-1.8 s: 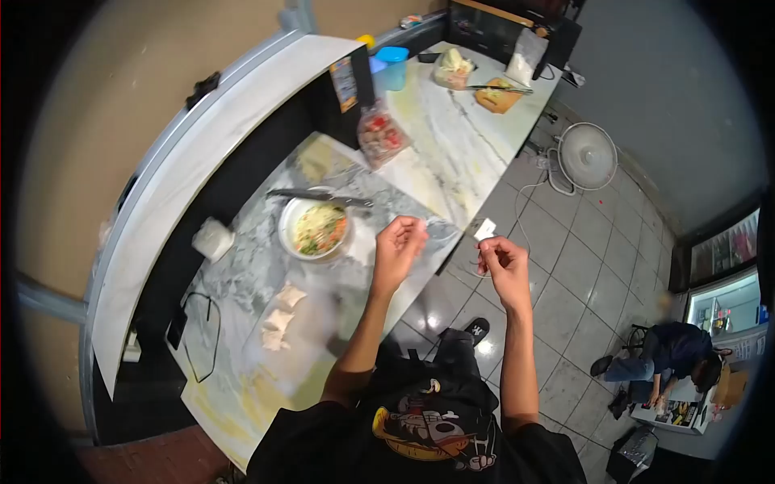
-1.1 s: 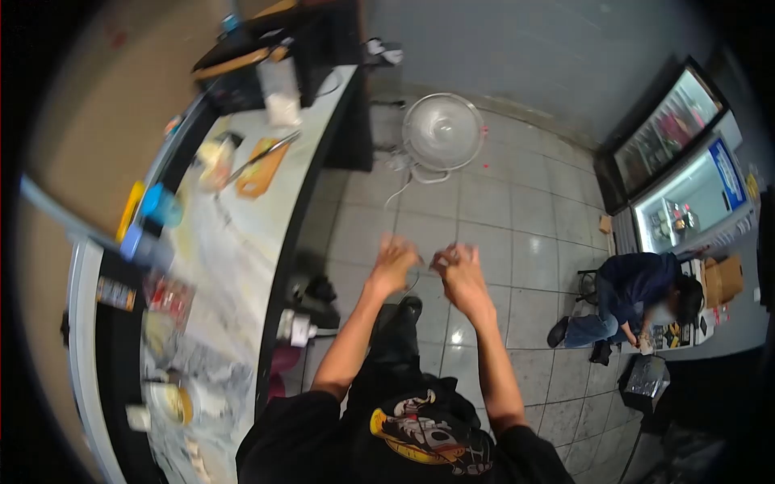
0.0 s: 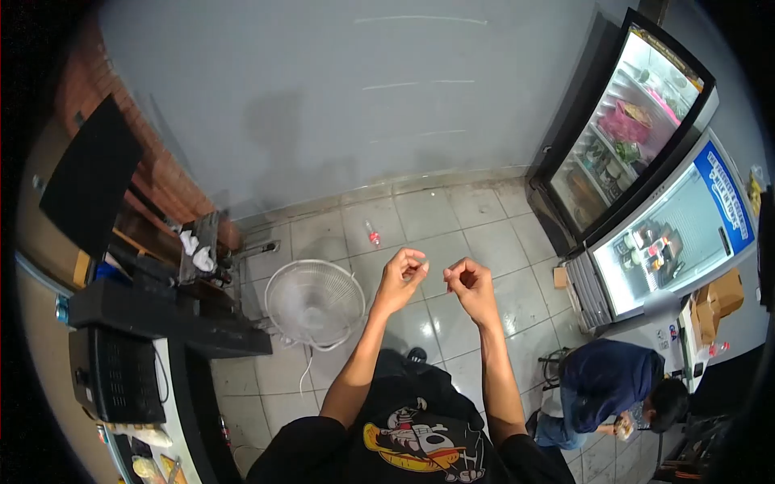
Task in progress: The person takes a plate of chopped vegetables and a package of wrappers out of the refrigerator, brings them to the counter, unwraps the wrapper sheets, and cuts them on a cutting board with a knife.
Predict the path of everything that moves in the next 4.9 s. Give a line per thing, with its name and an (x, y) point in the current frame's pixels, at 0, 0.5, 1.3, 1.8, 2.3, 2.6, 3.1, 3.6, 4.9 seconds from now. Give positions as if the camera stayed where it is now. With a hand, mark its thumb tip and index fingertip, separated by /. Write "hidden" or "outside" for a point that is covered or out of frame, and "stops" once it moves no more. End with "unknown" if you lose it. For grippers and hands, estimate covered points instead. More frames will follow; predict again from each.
small white scrap: (424, 261) (514, 143) hidden hidden hidden hidden hidden hidden hidden
black-framed glass refrigerator door: (624, 131) (624, 131) (624, 131) (652, 125) (651, 124) (643, 112) (646, 119) (660, 146) (669, 136)
left hand: (428, 264)/(425, 261) (516, 142)/(513, 152) (579, 95)/(581, 101) (604, 93)/(599, 90) (600, 94)/(596, 93) (588, 95)/(587, 95) (571, 103)/(572, 108) (577, 112)/(578, 117) (621, 112)/(626, 111)
right hand: (446, 274)/(448, 281) (532, 159)/(533, 157) (583, 109)/(582, 110) (596, 109)/(595, 110) (594, 107)/(593, 109) (583, 90)/(586, 91) (591, 103)/(597, 98) (609, 128)/(618, 127) (637, 133)/(637, 134)

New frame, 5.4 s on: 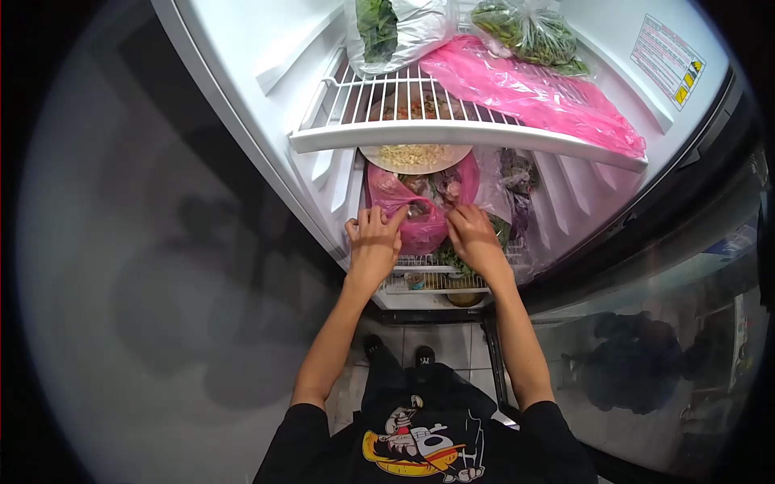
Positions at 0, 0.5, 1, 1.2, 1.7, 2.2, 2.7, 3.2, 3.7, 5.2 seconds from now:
pink plastic bag of groceries: (421, 208) (421, 204) (419, 207) (416, 213) (422, 213) (420, 212) (421, 212) (406, 213) (403, 197) (413, 188)
white plate of chopped vegetables: (415, 148) (415, 148) (415, 148) (415, 148) (415, 146) (418, 143) (465, 159) (483, 197) (491, 229) (510, 266)
left hand: (398, 239)/(403, 216) (437, 229)/(419, 230) (419, 241)/(409, 237) (415, 236)/(409, 219) (423, 234)/(414, 220) (399, 218)/(388, 200) (408, 200)/(386, 180) (400, 187)/(378, 174) (401, 198)/(389, 183) (432, 123)/(425, 117)
right hand: (449, 228)/(449, 217) (455, 218)/(453, 205) (439, 182)/(434, 181) (439, 170)/(432, 170) (441, 158)/(438, 145) (452, 154)/(446, 143) (506, 180)/(497, 166) (527, 231)/(517, 220) (530, 265)/(520, 250) (534, 312)/(527, 293)

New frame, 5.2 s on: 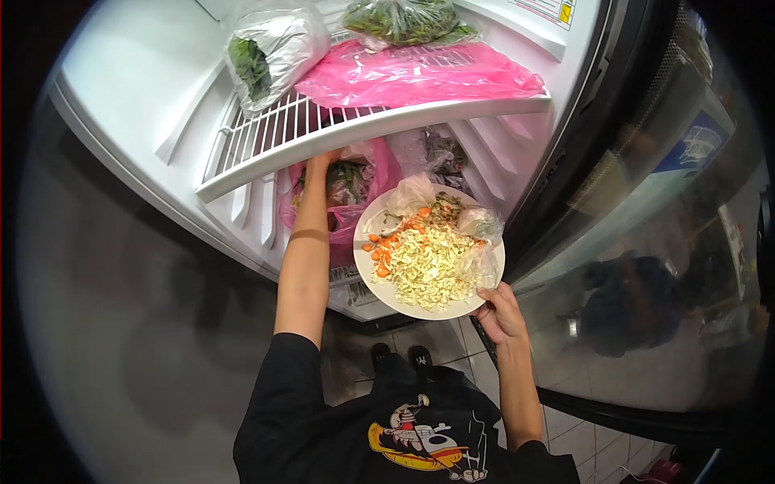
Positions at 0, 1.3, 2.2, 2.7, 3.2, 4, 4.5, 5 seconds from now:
pink plastic bag of groceries: (345, 200) (349, 194) (346, 204) (344, 231) (331, 270) stops
white plate of chopped vegetables: (429, 252) (446, 253) (437, 234) (429, 205) (421, 196) (418, 185) stops
clear package of white wrapper sheets: (355, 151) (355, 151) (371, 154) (321, 171) (303, 248) (369, 322) (427, 361) (413, 442)
left hand: (345, 133)/(339, 129) (323, 121)/(317, 116) (364, 133)/(345, 124) (307, 155)/(296, 148) (295, 242)/(259, 229) (361, 362)/(327, 374) (419, 429)/(335, 384) outside/(403, 469)
right hand: (480, 289)/(470, 272) (486, 295)/(479, 279) (476, 278)/(470, 262) (465, 242)/(458, 229) (459, 220)/(451, 202) (462, 210)/(455, 207) (437, 432)/(436, 371) outside

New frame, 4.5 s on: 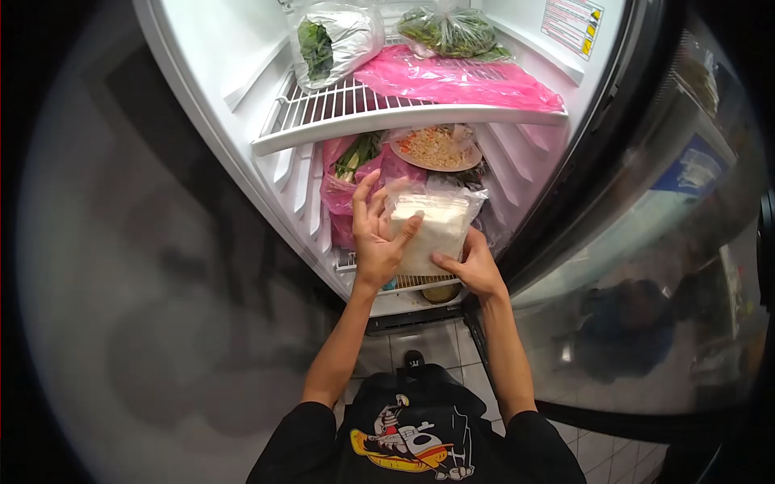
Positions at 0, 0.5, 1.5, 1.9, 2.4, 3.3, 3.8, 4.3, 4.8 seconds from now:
black-framed glass refrigerator door: (642, 266) (642, 266) (639, 249) (625, 259) (574, 274) (440, 189) (400, 172) (342, 324) (342, 324)
clear package of white wrapper sheets: (429, 231) (405, 327) (472, 444) (450, 473) outside (306, 416) (300, 398) (303, 447) outside
left hand: (422, 216)/(380, 172) (343, 341)/(397, 325) (432, 470)/(472, 452) outside/(436, 483) outside (255, 435)/(272, 411) (248, 414)/(261, 386) (277, 472)/(274, 441) outside
right hand: (431, 261)/(435, 222) (398, 371)/(413, 338) (655, 415)/(679, 407) (627, 448)/(647, 433) outside (242, 287)/(272, 287) (248, 238)/(269, 241) (297, 464)/(285, 466) outside

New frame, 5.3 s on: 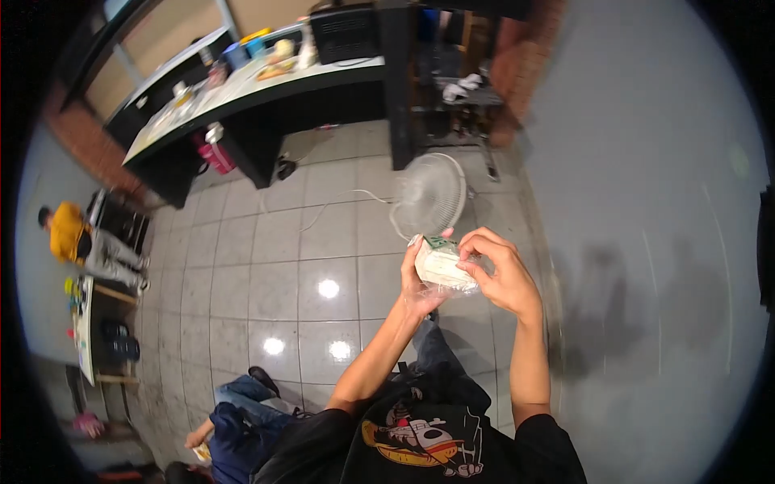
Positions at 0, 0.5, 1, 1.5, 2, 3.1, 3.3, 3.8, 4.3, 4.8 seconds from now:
clear package of white wrapper sheets: (444, 265) (283, 176) (215, 147) (180, 128) (166, 122) (152, 120) (156, 114) (167, 104) (167, 98) (175, 98)
left hand: (413, 236)/(449, 232) (260, 173)/(290, 160) (202, 150)/(224, 137) (172, 134)/(188, 124) (158, 129)/(170, 121) (151, 120)/(160, 116) (156, 114)/(165, 110) (170, 101)/(176, 100) (163, 102)/(169, 95) (183, 95)/(183, 95)
right hand: (463, 264)/(466, 255) (290, 163)/(289, 155) (218, 137)/(216, 132) (181, 118)/(180, 115) (167, 113)/(167, 112) (151, 115)/(152, 113) (155, 108)/(156, 107) (166, 100)/(168, 99) (170, 97)/(171, 95) (172, 94)/(174, 93)

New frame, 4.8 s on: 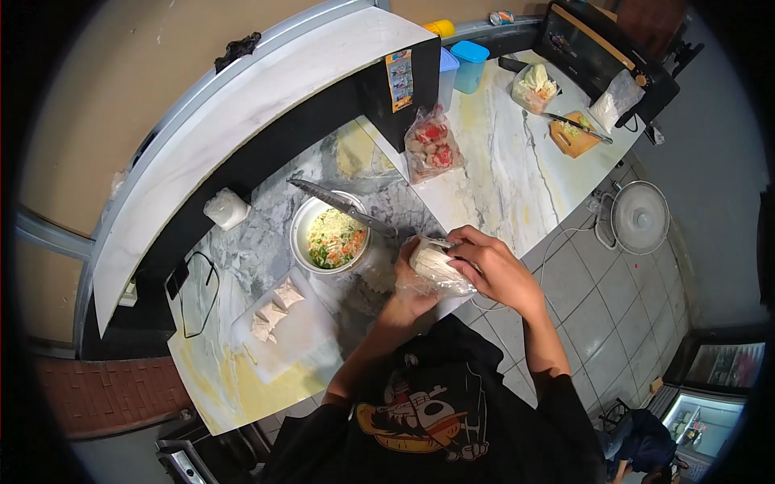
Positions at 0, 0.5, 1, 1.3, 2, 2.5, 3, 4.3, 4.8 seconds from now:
clear package of white wrapper sheets: (438, 266) (432, 252) (437, 255) (439, 252) (437, 239) (432, 240) (436, 234) (440, 241) (433, 244)
left hand: (412, 236)/(447, 240) (403, 228)/(436, 229) (405, 227)/(438, 224) (408, 225)/(442, 227) (415, 227)/(430, 228) (427, 239)/(417, 226) (443, 236)/(418, 212) (441, 234)/(432, 219) (448, 230)/(431, 222)
right hand: (457, 264)/(454, 256) (452, 245)/(448, 239) (454, 245)/(451, 235) (455, 250)/(457, 237) (455, 238)/(455, 229) (449, 243)/(452, 232) (450, 240)/(459, 232) (465, 236)/(460, 235) (452, 244)/(459, 241)

